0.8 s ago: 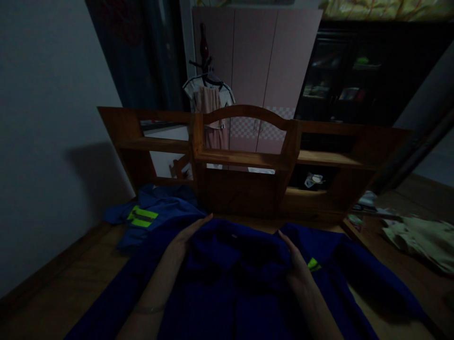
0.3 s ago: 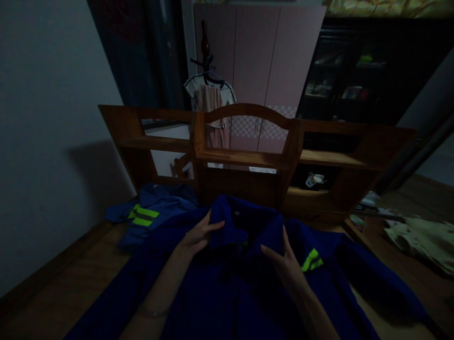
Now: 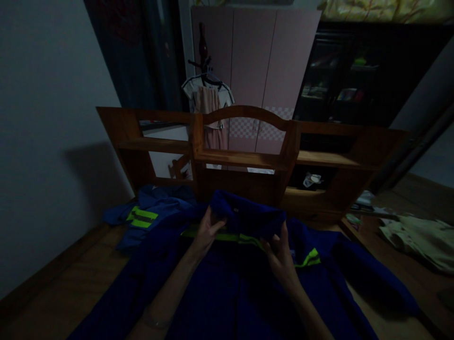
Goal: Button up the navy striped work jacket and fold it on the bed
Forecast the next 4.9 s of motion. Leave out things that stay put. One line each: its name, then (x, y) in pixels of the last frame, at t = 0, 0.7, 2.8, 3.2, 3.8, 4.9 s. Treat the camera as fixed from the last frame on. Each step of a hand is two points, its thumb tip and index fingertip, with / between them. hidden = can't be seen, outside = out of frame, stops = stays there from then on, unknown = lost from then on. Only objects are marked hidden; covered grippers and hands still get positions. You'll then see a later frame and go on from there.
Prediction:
left hand: (229, 221)/(220, 199) (223, 218)/(212, 206) (217, 216)/(214, 209) (217, 215)/(215, 209) (218, 216)/(214, 206) (219, 216)/(213, 205)
right hand: (263, 240)/(283, 218) (259, 217)/(263, 206) (259, 204)/(255, 210) (253, 207)/(253, 209) (255, 201)/(254, 202) (253, 206)/(249, 203)

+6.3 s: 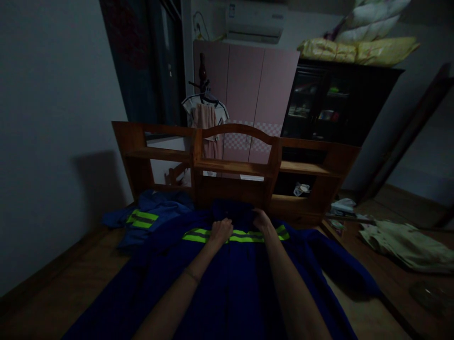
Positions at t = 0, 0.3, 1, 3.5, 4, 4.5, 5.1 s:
navy work jacket with reflective stripes: (229, 278) (228, 278) (227, 277) (231, 280) (230, 291) (224, 317) (221, 296)
left hand: (231, 225)/(230, 227) (229, 226)/(228, 230) (230, 220)/(232, 220) (244, 235)/(243, 225) (238, 236)/(239, 223) (198, 216)/(208, 223) (188, 237)/(187, 233)
right hand: (251, 206)/(248, 207) (246, 206)/(245, 206) (244, 213)/(242, 215) unknown

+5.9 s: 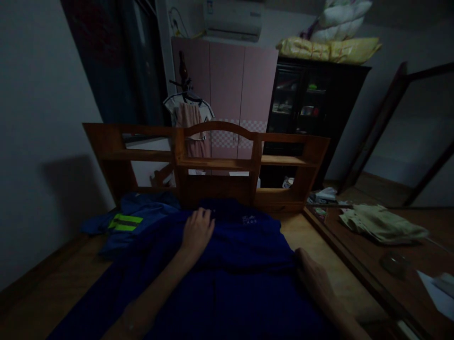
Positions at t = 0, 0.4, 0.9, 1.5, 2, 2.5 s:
navy work jacket with reflective stripes: (215, 274) (218, 270) (221, 263) (222, 259) (223, 258) (220, 272)
left hand: (215, 221)/(213, 216) (285, 226)/(275, 225) (285, 206)/(282, 208) (280, 210)/(281, 208) (274, 243)/(277, 227) (186, 237)/(184, 227)
right hand: (305, 267)/(297, 261) (302, 265)/(301, 266) (312, 260)/(310, 262) (316, 264)/(307, 263) (290, 253)/(286, 234) (257, 239)/(267, 221)

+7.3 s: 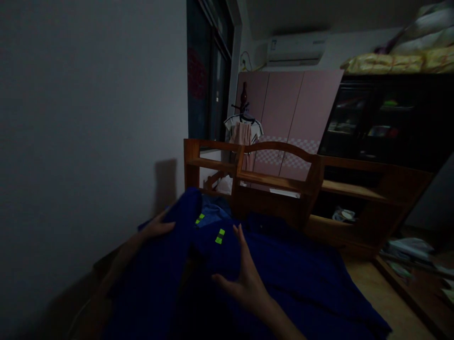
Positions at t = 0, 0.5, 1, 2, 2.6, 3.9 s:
right hand: (218, 275)/(241, 231) (313, 274)/(308, 264) (341, 268)/(332, 261) (338, 278)/(338, 273) (332, 273)/(326, 263) (210, 212)/(211, 212)

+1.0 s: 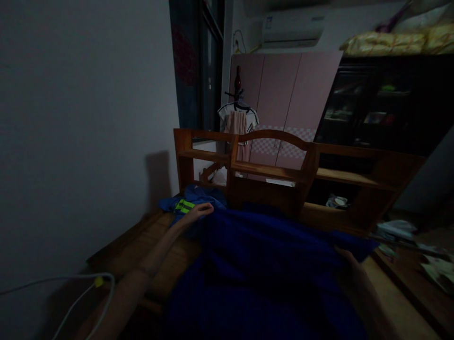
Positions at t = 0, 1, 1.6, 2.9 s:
left hand: (216, 210)/(214, 213) (209, 266)/(215, 238) (189, 254)/(198, 241) (180, 262)/(184, 252)
right hand: (333, 252)/(325, 246) (330, 261)/(330, 256) (325, 257)/(319, 248) (204, 205)/(206, 204)

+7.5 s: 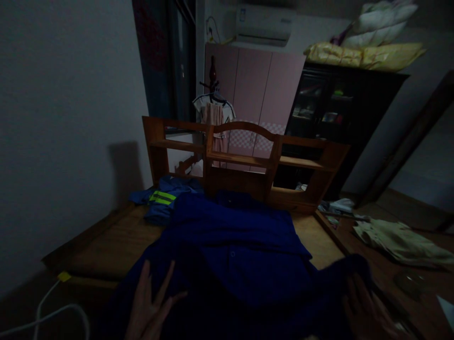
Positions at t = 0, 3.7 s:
navy work jacket with reflective stripes: (234, 264) (227, 246)
left hand: (168, 285)/(149, 262) (185, 206)/(180, 203)
right hand: (349, 293)/(350, 275) (297, 247)/(299, 234)

